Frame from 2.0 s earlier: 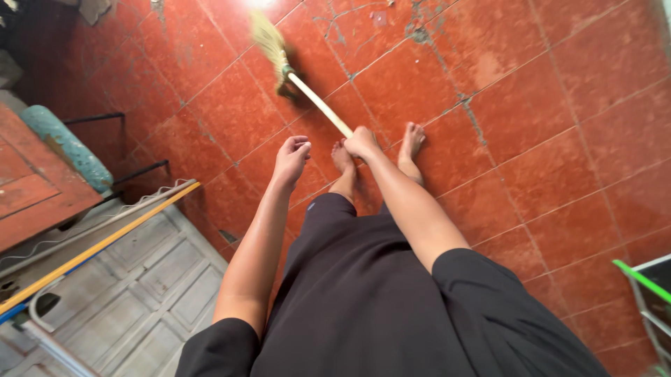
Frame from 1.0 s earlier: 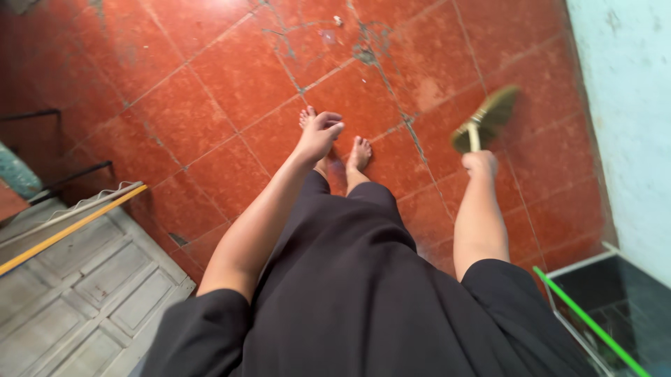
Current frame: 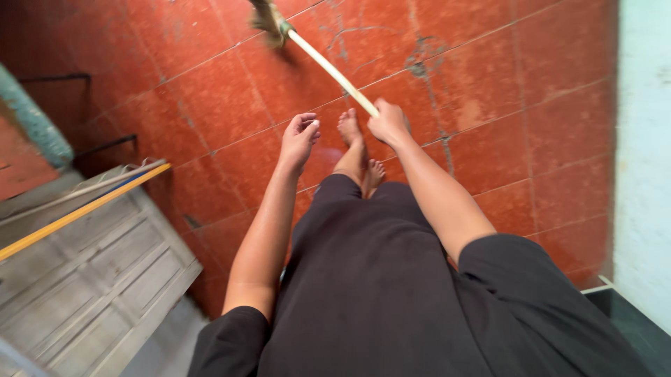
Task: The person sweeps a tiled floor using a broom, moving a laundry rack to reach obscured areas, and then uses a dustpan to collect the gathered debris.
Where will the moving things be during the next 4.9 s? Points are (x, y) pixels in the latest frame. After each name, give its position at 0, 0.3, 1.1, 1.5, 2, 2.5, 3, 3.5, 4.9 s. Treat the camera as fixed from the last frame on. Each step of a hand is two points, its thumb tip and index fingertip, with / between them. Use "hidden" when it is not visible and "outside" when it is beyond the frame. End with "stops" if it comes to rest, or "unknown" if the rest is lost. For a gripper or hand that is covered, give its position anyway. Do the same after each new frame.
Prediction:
straw broom with pale handle: (291, 34) (412, 72) (277, 108) (205, 72) (334, 58) (593, 145) (625, 83) outside outside
left hand: (316, 123)/(315, 116) (355, 140)/(355, 134) (251, 170)/(251, 163) (229, 157)/(230, 150) (365, 77)/(363, 71) (565, 83)/(559, 79) (574, 9)/(566, 8) outside outside
right hand: (374, 117)/(377, 110) (487, 178)/(499, 161) (331, 146)/(336, 150) (279, 120)/(280, 125) (433, 145)/(436, 134) (556, 252)/(560, 252) (603, 121)/(596, 128) (499, 2)/(499, 2) outside

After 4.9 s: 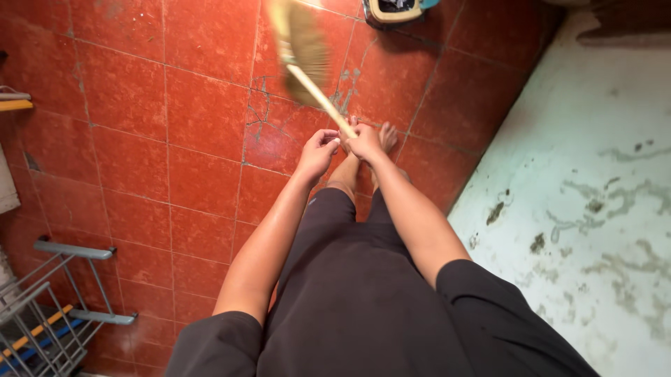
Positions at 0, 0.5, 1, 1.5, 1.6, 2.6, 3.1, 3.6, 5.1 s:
straw broom with pale handle: (292, 68) (305, 45) (397, 78) (521, 63) (483, 53) outside (408, 10) (329, 76) outside
small trash bin with blue lid: (396, 9) (396, 9) (396, 2) (349, 35) (336, 52) (210, 81) (216, 53) (203, 44) outside
left hand: (337, 141)/(338, 136) (382, 63)/(379, 64) (395, 23)/(395, 27) (338, 81)/(336, 80) (330, 91)/(329, 92) (226, 121)/(228, 117) (226, 99)/(231, 96) (218, 94)/(224, 90) (262, 3)/(263, 4)
right hand: (347, 141)/(348, 134) (403, 120)/(403, 115) (467, 176)/(471, 167) (508, 144)/(516, 139) (478, 134)/(483, 127) (306, 48)/(302, 35) (436, 173)/(445, 157) (345, 139)/(352, 140) (338, 74)/(337, 65)

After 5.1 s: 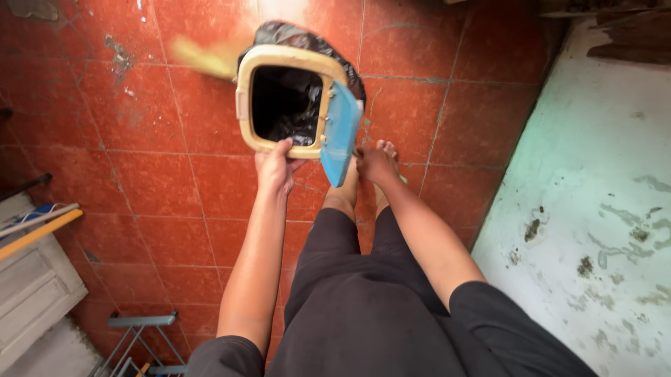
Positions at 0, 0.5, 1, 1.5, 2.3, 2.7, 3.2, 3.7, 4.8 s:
straw broom with pale handle: (215, 61) (283, 85) (297, 100) (327, 26) (143, 189) (296, 279) (153, 177) (80, 151) (50, 120)
small trash bin with blue lid: (292, 101) (385, 13) (381, 35) (353, 76) hidden hidden hidden hidden hidden
left hand: (288, 142)/(287, 137) (379, 42)/(374, 42) (378, 58)/(377, 62) (301, 141)/(301, 135) (225, 264)/(228, 254) (241, 297)/(244, 285) (249, 296)/(252, 284) (107, 229)/(116, 214) (48, 223)/(60, 211)
right hand: (362, 163)/(358, 153) (374, 170)/(373, 158) (395, 186)/(392, 171) (454, 138)/(452, 108) (273, 175)/(252, 152) (267, 204)/(256, 203) (166, 138)/(164, 124) (161, 42)/(160, 27) (120, 116)/(129, 106)

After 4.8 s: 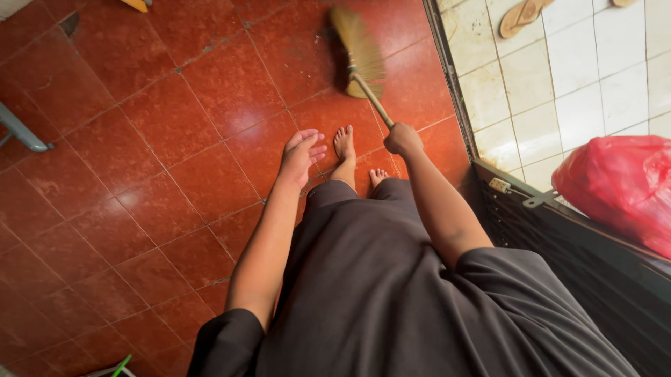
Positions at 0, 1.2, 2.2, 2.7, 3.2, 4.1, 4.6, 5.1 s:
straw broom with pale handle: (355, 76) outside outside outside (217, 7) (185, 51) outside outside
left hand: (313, 136)/(317, 132) (301, 87)/(306, 85) (187, 70)/(196, 69) (180, 96)/(189, 96) (201, 69)/(208, 69) (156, 110)/(164, 106) (162, 61)/(173, 59) (207, 17)/(216, 18)
right hand: (394, 139)/(396, 135) (466, 63)/(467, 50) (319, 92)/(319, 73) outside (296, 71)/(286, 50) (262, 75)/(256, 69) (342, 42)/(340, 25) (342, 15)/(354, 27)

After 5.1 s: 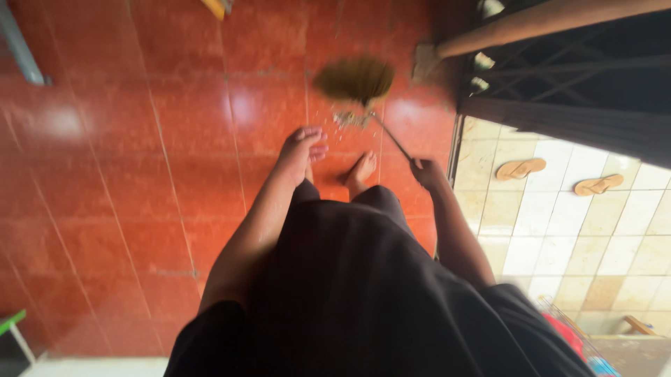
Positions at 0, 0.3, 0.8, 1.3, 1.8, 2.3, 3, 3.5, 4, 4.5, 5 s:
straw broom with pale handle: (371, 112) (410, 66) outside (372, 115) (412, 266) (359, 171) (286, 284) (304, 186) (250, 179) (230, 176) (286, 181)
left hand: (317, 134)/(320, 131) (344, 99)/(347, 97) outside/(333, 3) (341, 46)/(342, 50) (320, 147)/(323, 148) (292, 165)/(296, 163) (274, 167)/(279, 167) (265, 161)/(270, 161) (227, 201)/(233, 198) (149, 210)/(156, 206) (168, 205)/(176, 201)
right hand: (408, 157)/(412, 167) (461, 170)/(467, 156) (416, 22)/(426, 10) (331, 190)/(338, 188) (360, 275)/(363, 280) (317, 210)/(318, 207) (238, 281)/(239, 284) (250, 219)/(249, 217) (236, 267)/(242, 262) (251, 223)/(253, 210) (277, 262)/(280, 264)

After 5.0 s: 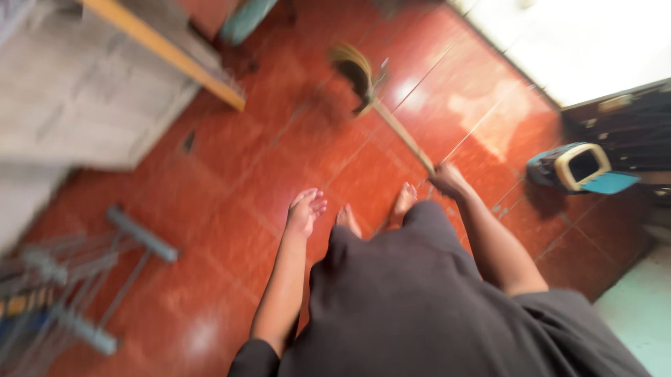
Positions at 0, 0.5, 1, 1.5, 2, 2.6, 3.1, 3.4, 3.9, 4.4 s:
straw broom with pale handle: (374, 102) (489, 64) outside outside outside outside outside outside outside outside
left hand: (312, 193)/(315, 190) (428, 92)/(425, 90) outside outside outside outside outside outside outside outside
right hand: (432, 173)/(436, 176) (545, 159)/(542, 161) (647, 53)/(646, 56) outside outside outside outside outside outside outside

